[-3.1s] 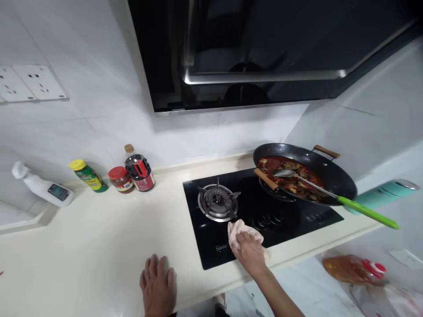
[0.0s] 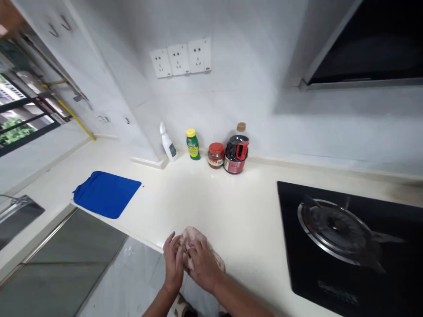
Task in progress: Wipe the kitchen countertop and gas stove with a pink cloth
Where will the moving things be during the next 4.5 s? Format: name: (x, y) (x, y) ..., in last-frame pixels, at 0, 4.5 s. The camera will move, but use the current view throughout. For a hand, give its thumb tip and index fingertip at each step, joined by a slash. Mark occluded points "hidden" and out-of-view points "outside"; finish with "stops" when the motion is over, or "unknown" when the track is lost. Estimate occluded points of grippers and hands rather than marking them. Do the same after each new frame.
pink cloth: (197, 247) outside
left hand: (177, 250)/(178, 238) outside
right hand: (208, 257)/(210, 245) outside

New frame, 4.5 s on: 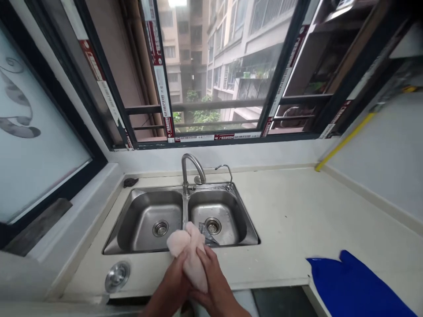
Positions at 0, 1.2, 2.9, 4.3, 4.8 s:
pink cloth: (190, 250) hidden (152, 205) hidden (165, 213)
curved steel faucet spout: (192, 159) (189, 159) (175, 169) stops
left hand: (191, 252)/(196, 245) (200, 168)/(196, 166) (149, 193)/(152, 197) unknown

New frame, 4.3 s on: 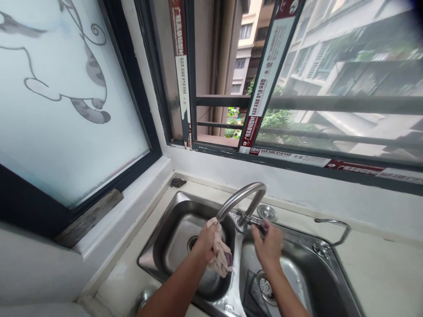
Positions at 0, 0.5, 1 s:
right hand: (248, 227)/(255, 220) (210, 218)/(208, 222) (208, 212)/(209, 219)

